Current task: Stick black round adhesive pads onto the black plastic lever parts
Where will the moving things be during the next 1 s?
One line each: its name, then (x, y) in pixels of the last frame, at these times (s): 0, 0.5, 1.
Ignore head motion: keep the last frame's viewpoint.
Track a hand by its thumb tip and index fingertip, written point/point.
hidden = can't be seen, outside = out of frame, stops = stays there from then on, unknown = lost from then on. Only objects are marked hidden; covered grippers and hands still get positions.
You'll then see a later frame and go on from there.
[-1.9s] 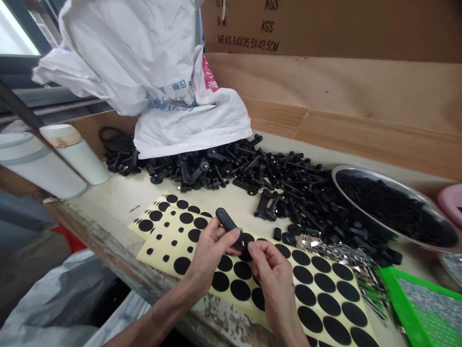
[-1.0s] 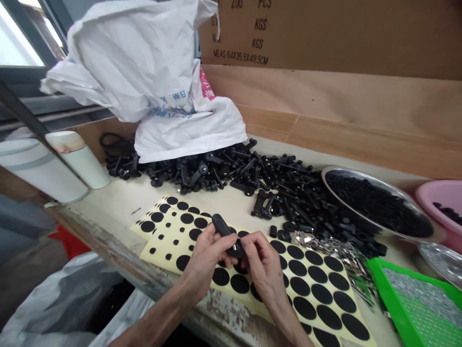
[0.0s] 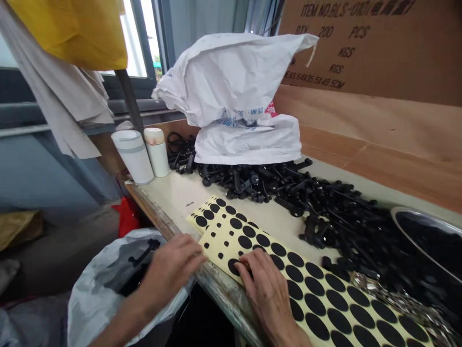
black round adhesive pad: (235, 266) (240, 258) (244, 250)
left hand: (204, 256)/(202, 259) (236, 262)/(241, 260) (241, 254)/(240, 249)

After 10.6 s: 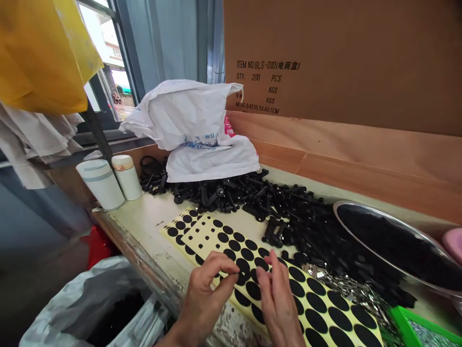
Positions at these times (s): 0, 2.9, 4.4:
black round adhesive pad: (242, 275) (270, 269) (248, 283)
left hand: (234, 273)/(235, 272) (233, 255)/(239, 262) (237, 259)/(242, 264)
right hand: (264, 269)/(262, 259) (275, 278)/(281, 299) (254, 283)/(255, 298)

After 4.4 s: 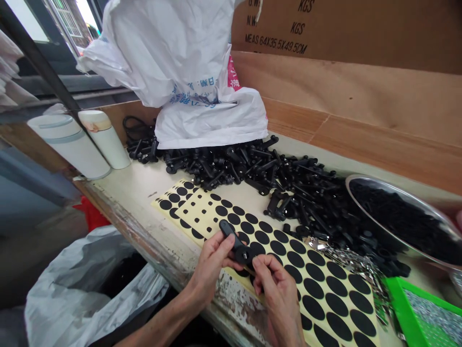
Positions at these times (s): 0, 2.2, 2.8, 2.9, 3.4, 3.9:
black round adhesive pad: hidden hidden (218, 245) (218, 245) (210, 257) (237, 247)
right hand: (254, 258)/(253, 270) (246, 247)/(241, 244) (227, 250)/(225, 249) (226, 251)/(223, 251) (225, 257)/(224, 263) (249, 251)/(247, 250)

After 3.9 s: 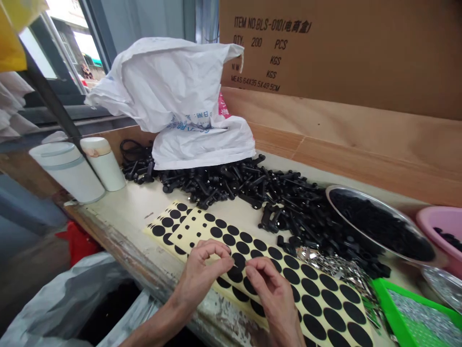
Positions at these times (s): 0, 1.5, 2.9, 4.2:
black round adhesive pad: (238, 263) (267, 236) (251, 261) (250, 262)
left hand: (231, 258)/(228, 267) (243, 248)/(248, 249) (244, 246)/(248, 248) (242, 246)/(248, 242)
right hand: (249, 266)/(246, 265) (266, 262)/(273, 251) (261, 261)/(261, 277) (258, 261)/(258, 275)

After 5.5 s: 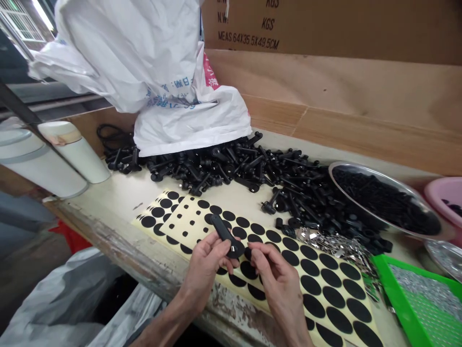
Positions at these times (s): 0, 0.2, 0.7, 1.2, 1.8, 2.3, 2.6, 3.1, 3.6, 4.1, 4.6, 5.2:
black plastic lever: (226, 235) (227, 236) (229, 239) (228, 239) (105, 255) hidden hidden hidden hidden hidden hidden hidden
black round adhesive pad: hidden hidden hidden hidden hidden (189, 233) (189, 233) (189, 233) (184, 231) (185, 219) (226, 234) (282, 192)
yellow sheet of black pads: (260, 264) (260, 264) (260, 264) (260, 264) (260, 264) (251, 255) (247, 258) (254, 258) stops
left hand: (232, 239)/(237, 238) (235, 243)/(237, 235) (237, 248)/(239, 236) (234, 243)/(239, 235) (110, 270)/(115, 252) (192, 262)/(186, 261) (192, 240)/(193, 232) (198, 234)/(198, 222) (196, 235)/(195, 228) (192, 221)/(193, 226) (225, 228)/(228, 237) (226, 214)/(231, 213)
right hand: (256, 249)/(249, 248) (250, 252)/(247, 253) (248, 252)/(248, 261) (263, 245)/(253, 238) (239, 287)/(224, 270) (211, 247)/(208, 249) (208, 228)/(205, 225) (205, 219)/(204, 219) (200, 223)/(200, 227) (213, 221)/(214, 211) (240, 235)/(241, 245) (255, 231)/(267, 210)

